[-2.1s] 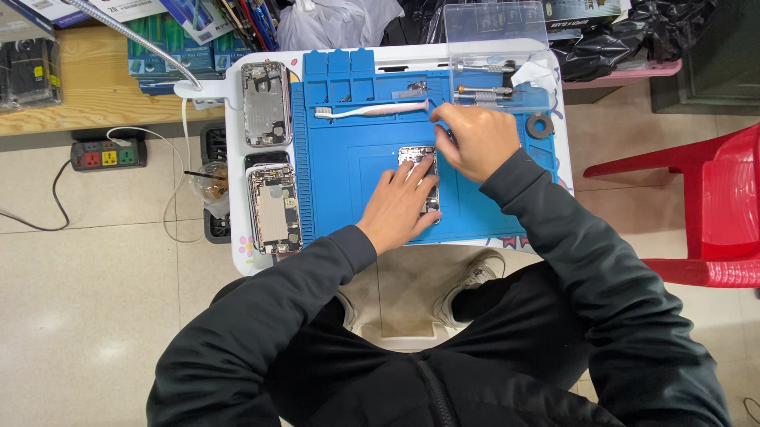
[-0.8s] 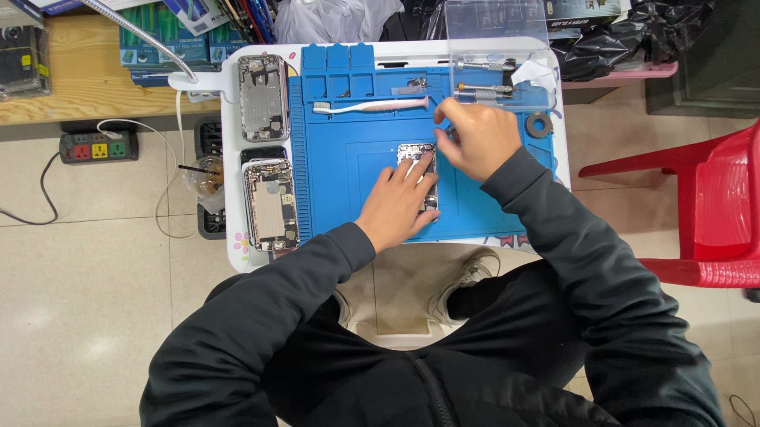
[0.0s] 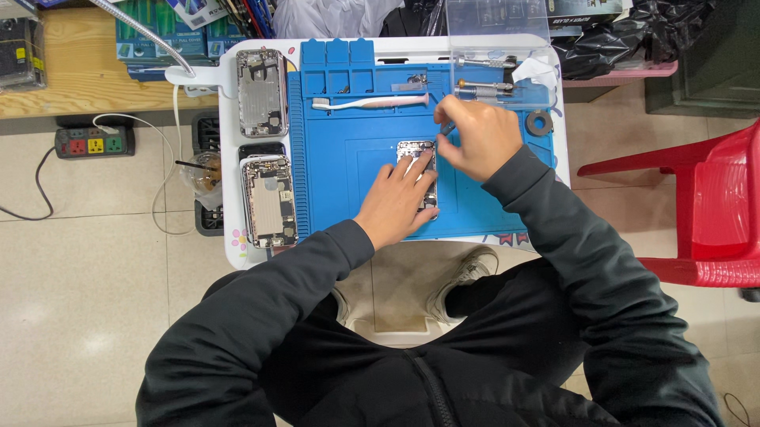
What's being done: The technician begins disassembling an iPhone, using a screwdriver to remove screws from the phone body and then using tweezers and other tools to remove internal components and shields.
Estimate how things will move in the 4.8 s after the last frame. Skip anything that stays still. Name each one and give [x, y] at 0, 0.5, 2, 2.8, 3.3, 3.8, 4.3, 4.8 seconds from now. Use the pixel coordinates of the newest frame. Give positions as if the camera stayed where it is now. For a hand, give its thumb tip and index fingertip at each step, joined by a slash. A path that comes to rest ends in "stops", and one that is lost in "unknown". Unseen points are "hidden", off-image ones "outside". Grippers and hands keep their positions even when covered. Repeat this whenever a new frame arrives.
right hand: [438, 134]/[440, 123] [439, 137]/[441, 124] [435, 132]/[437, 117] [433, 124]/[430, 119] [432, 119]/[426, 112] [431, 121]/[427, 112] [432, 123]/[431, 116] [428, 124]/[432, 118]

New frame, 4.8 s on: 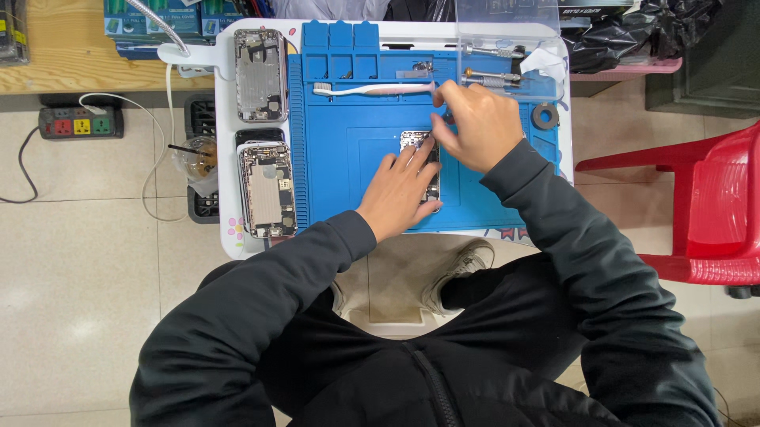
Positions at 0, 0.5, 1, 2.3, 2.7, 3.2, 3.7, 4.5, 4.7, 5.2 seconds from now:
light blue precision screwdriver: [450, 117] [449, 116] [450, 116] [454, 109] [453, 109] [453, 110] [454, 111] [466, 101] stops
right hand: [435, 113]/[439, 107] [439, 118]/[437, 104] [442, 126]/[438, 111] [441, 119]/[448, 102] [440, 120]/[447, 104] [441, 120]/[446, 104] [441, 120]/[447, 104] [449, 111]/[463, 94] stops

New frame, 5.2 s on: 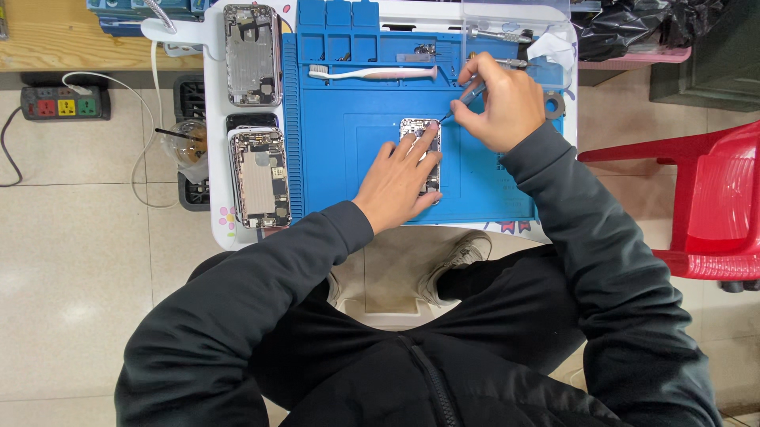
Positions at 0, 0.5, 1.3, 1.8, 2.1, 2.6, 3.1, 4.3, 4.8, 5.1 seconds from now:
light blue precision screwdriver: [470, 93] [470, 93] [457, 98] [459, 107] [460, 105] [462, 106] [456, 107] [560, 133] [551, 143] hidden
right hand: [455, 102]/[463, 80] [454, 103]/[463, 83] [444, 93]/[454, 89] [453, 113]/[447, 96] [449, 109]/[448, 94] [449, 111]/[449, 97] [446, 109]/[447, 95] [558, 131]/[568, 119] [543, 133]/[560, 121] [527, 90]/[526, 87]

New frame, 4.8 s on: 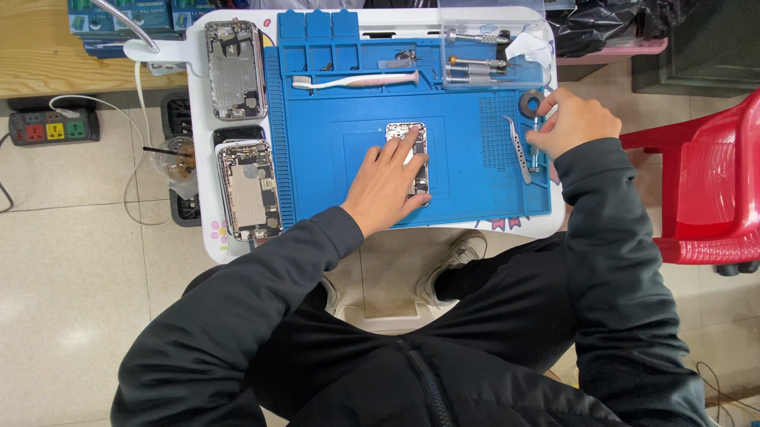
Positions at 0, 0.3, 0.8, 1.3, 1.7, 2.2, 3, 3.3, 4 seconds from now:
dark gray precision screwdriver: [473, 81] [473, 81] [473, 81] [467, 81] [476, 80] [476, 79] [437, 103] stops
right hand: [527, 131]/[542, 118] [507, 90]/[506, 87] [463, 92]/[471, 74] [467, 89]/[467, 76] [471, 87]/[470, 78] [472, 83]/[472, 78] [435, 108]/[440, 80] stops

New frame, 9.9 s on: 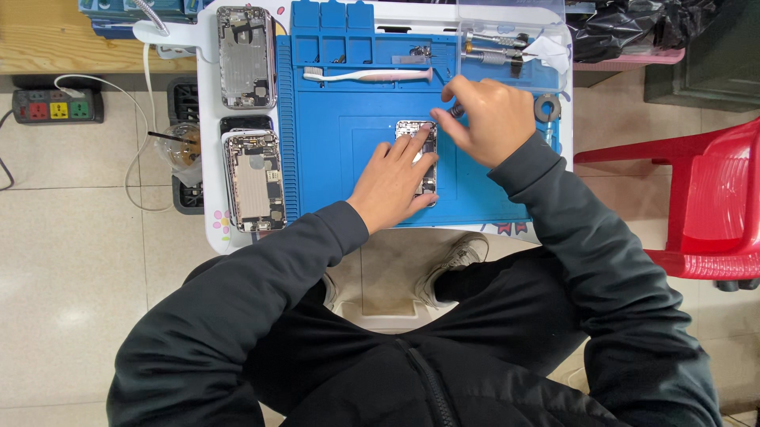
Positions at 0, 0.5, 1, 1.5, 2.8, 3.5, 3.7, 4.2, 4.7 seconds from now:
right hand: [434, 110]/[449, 100] [448, 117]/[449, 103] [434, 113]/[450, 97] [450, 118]/[449, 102] [436, 115]/[451, 96] [447, 117]/[450, 100] [440, 115]/[451, 100] stops

